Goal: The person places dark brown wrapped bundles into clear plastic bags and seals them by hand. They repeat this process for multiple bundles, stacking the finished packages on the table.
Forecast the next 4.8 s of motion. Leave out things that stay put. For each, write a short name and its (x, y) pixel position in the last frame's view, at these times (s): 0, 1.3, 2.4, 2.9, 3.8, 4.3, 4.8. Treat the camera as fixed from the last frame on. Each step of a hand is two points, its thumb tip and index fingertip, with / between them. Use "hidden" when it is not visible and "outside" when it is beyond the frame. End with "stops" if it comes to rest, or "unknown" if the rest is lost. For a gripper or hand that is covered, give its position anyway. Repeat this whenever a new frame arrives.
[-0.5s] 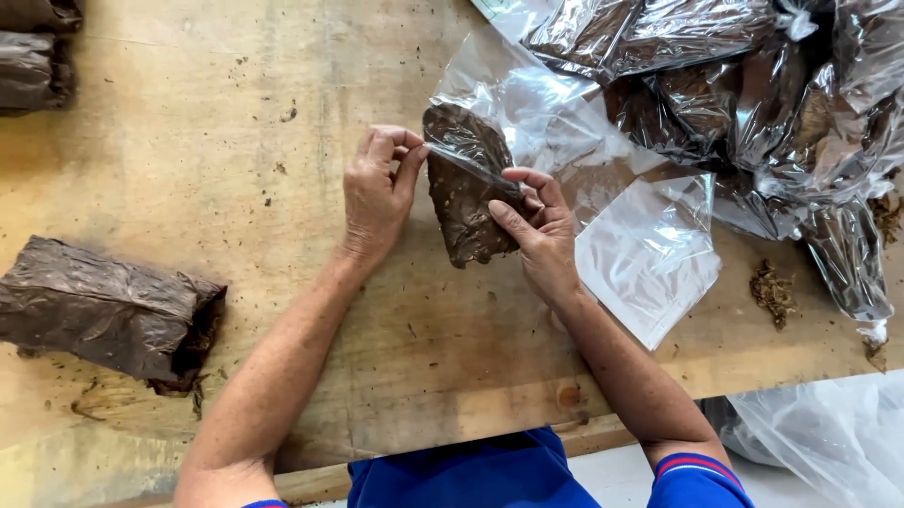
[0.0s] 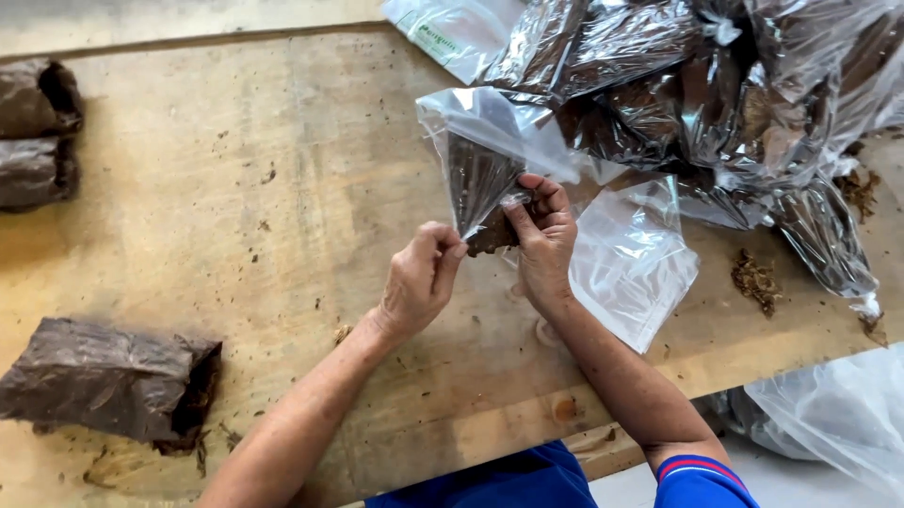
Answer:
dark brown leaf-wrapped bundle: (484, 190) (440, 173) (441, 143) (483, 216) (469, 206) (438, 171) (392, 156)
clear plastic bag: (487, 148) (468, 150) (458, 128) (486, 172) (480, 164) (467, 159) (407, 145)
left hand: (458, 242)/(452, 237) (433, 216)/(432, 218) (411, 208)/(406, 182) (459, 259)/(478, 241) (445, 242)/(456, 214) (426, 231)/(402, 173) (383, 184)/(393, 185)
right hand: (507, 197)/(524, 179) (457, 241)/(457, 232) (508, 190)/(506, 164) (576, 148)/(579, 115) (457, 227)/(462, 223) (373, 262)/(376, 254) (403, 236)/(419, 196)

